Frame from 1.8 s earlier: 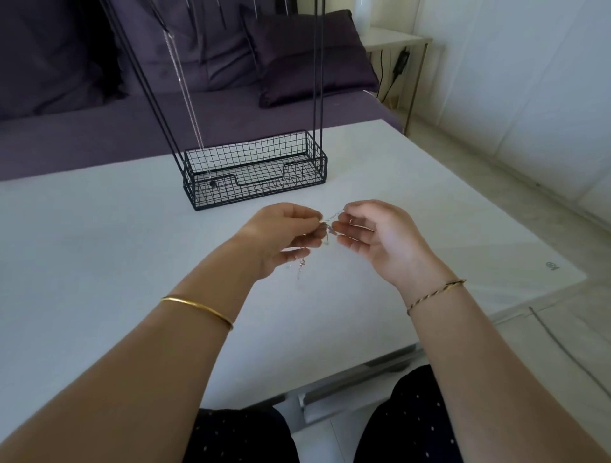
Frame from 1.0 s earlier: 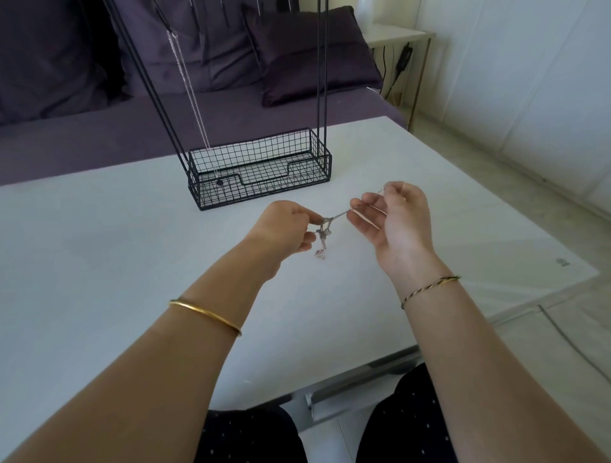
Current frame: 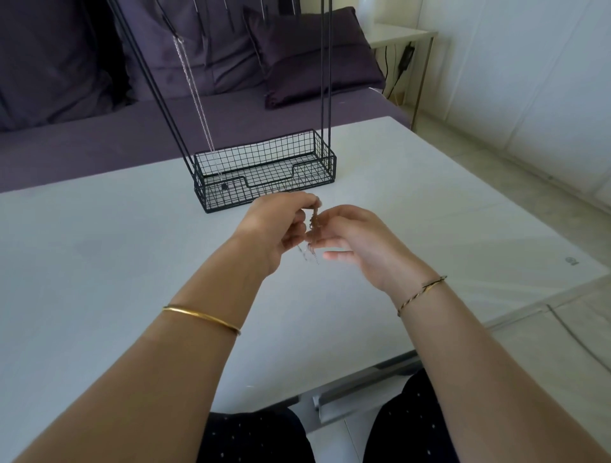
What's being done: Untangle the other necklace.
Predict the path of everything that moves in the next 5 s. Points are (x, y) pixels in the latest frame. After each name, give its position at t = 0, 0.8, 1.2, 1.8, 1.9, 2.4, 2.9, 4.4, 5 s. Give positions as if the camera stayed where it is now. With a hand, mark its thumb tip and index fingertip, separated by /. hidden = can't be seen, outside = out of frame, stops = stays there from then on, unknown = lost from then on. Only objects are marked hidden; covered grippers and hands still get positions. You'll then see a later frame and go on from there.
tangled thin chain necklace with pendants: (313, 225) (317, 230) (306, 221) (297, 218) (309, 228) (315, 227) (309, 227) (311, 222) (304, 220)
left hand: (316, 202)/(319, 206) (293, 223)/(303, 228) (275, 222)/(290, 208) (275, 239)/(297, 204) (284, 243)/(308, 213) (312, 227)/(316, 221) (293, 225)/(303, 219) (296, 206)/(311, 218) (282, 203)/(298, 214)
right hand: (322, 228)/(314, 222) (339, 244)/(330, 227) (347, 233)/(341, 225) (331, 215)/(328, 220) (345, 204)/(340, 208) (364, 211)/(364, 214) (341, 213)/(341, 217) (347, 201)/(340, 199) (335, 206)/(334, 215)

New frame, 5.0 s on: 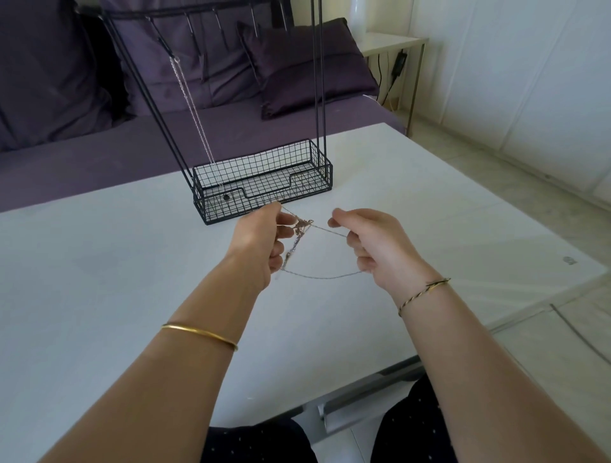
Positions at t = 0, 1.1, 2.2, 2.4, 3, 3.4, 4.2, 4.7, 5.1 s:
tangled thin chain necklace with pendants: (302, 229) (322, 239) (316, 230) (319, 228) (315, 227) (320, 221) (318, 218) (307, 210) (314, 215)
left hand: (280, 213)/(296, 224) (323, 227)/(321, 227) (309, 224)/(315, 215) (315, 220)/(316, 220) (309, 215)/(308, 201) (305, 213)/(311, 202) (307, 202)/(309, 206) (293, 195)/(305, 201) (302, 200)/(313, 201)
right hand: (332, 214)/(331, 223) (338, 205)/(337, 223) (322, 221)/(318, 220) (327, 219)/(325, 211) (316, 218)/(316, 219) (324, 210)/(319, 218) (329, 198)/(330, 216) (335, 190)/(337, 212) (319, 200)/(317, 211)

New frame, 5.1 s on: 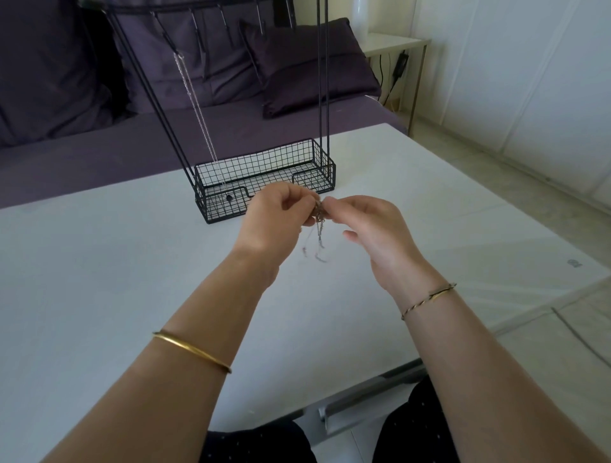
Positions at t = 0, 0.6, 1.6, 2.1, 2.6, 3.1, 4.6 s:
tangled thin chain necklace with pendants: (319, 215) (319, 217) (329, 222) (315, 231) (327, 224) (310, 226) (311, 225)
left hand: (306, 199)/(318, 200) (308, 207)/(311, 191) (305, 216)/(322, 210) (298, 204)/(313, 204) (319, 211)/(316, 217) (296, 204)/(304, 211) (294, 198)/(303, 196)
right hand: (324, 199)/(322, 211) (328, 210)/(326, 214) (341, 205)/(334, 195) (315, 230)/(320, 221) (329, 208)/(327, 211) (313, 221)/(314, 220) (314, 220)/(317, 223)

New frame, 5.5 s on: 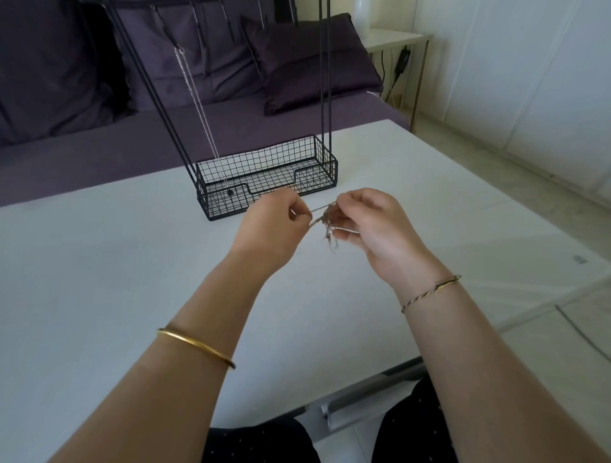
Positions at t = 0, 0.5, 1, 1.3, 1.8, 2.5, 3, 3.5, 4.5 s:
tangled thin chain necklace with pendants: (328, 221) (313, 223) (317, 236) (325, 240) (339, 233) (340, 234) (341, 239) (338, 239) (317, 237)
left hand: (302, 210)/(307, 215) (287, 202)/(295, 200) (292, 205)/(305, 220) (301, 208)/(308, 214) (310, 213)/(318, 215) (310, 213)/(313, 215) (299, 213)/(300, 212) (302, 212)/(304, 214) (294, 217)/(296, 216)
right hand: (338, 197)/(335, 203) (334, 205)/(331, 212) (323, 214)/(323, 220) (328, 218)/(323, 221) (347, 211)/(336, 206) (333, 202)/(336, 203) (334, 211)/(342, 214) (328, 205)/(329, 209) (341, 215)/(338, 202)

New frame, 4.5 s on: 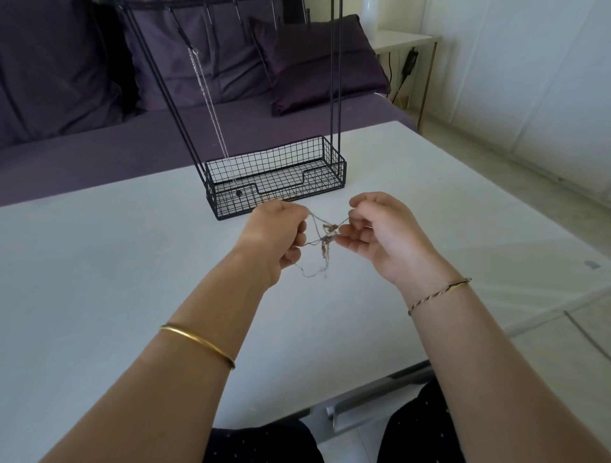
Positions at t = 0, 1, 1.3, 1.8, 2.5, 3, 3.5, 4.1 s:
tangled thin chain necklace with pendants: (327, 238) (322, 229) (316, 236) (302, 235) (293, 233) (296, 246) (300, 243) (323, 247)
left hand: (304, 218)/(306, 217) (320, 218)/(324, 228) (316, 219)/(315, 226) (293, 220)/(297, 223) (271, 198)/(278, 208) (278, 197)/(289, 208) (280, 201)/(285, 211) (328, 255)/(324, 242)
right hand: (351, 216)/(348, 203) (325, 224)/(325, 220) (328, 220)/(326, 216) (341, 203)/(341, 205) (329, 212)/(332, 212) (296, 233)/(301, 240) (318, 221)/(325, 235) (339, 226)/(345, 231)

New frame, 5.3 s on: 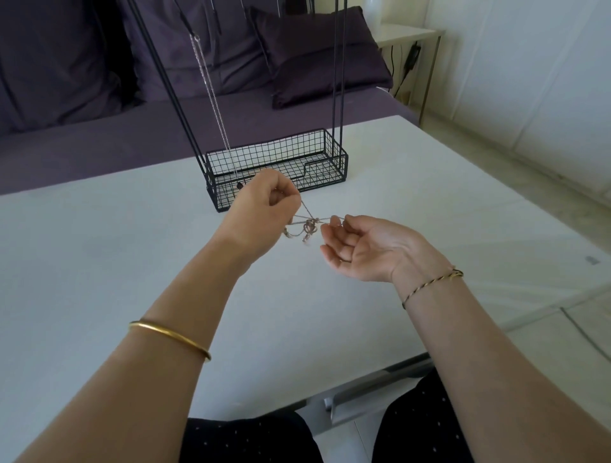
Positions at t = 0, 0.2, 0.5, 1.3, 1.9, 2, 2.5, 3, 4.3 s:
tangled thin chain necklace with pendants: (310, 225) (307, 223) (299, 227) (290, 232) (299, 248) (303, 249) (324, 236) (329, 236) (317, 233)
left hand: (292, 199)/(296, 200) (292, 190)/(296, 194) (277, 181)/(273, 188) (254, 184)/(252, 186) (294, 180)/(290, 187) (296, 182)/(291, 191) (308, 221)/(307, 219) (324, 232)/(320, 228) (317, 213)/(314, 213)
right hand: (338, 224)/(339, 225) (335, 223)/(339, 226) (329, 231)/(333, 227) (351, 241)/(331, 225) (299, 242)/(299, 243) (304, 237)/(305, 239) (333, 220)/(337, 221) (338, 213)/(342, 215) (324, 221)/(324, 224)

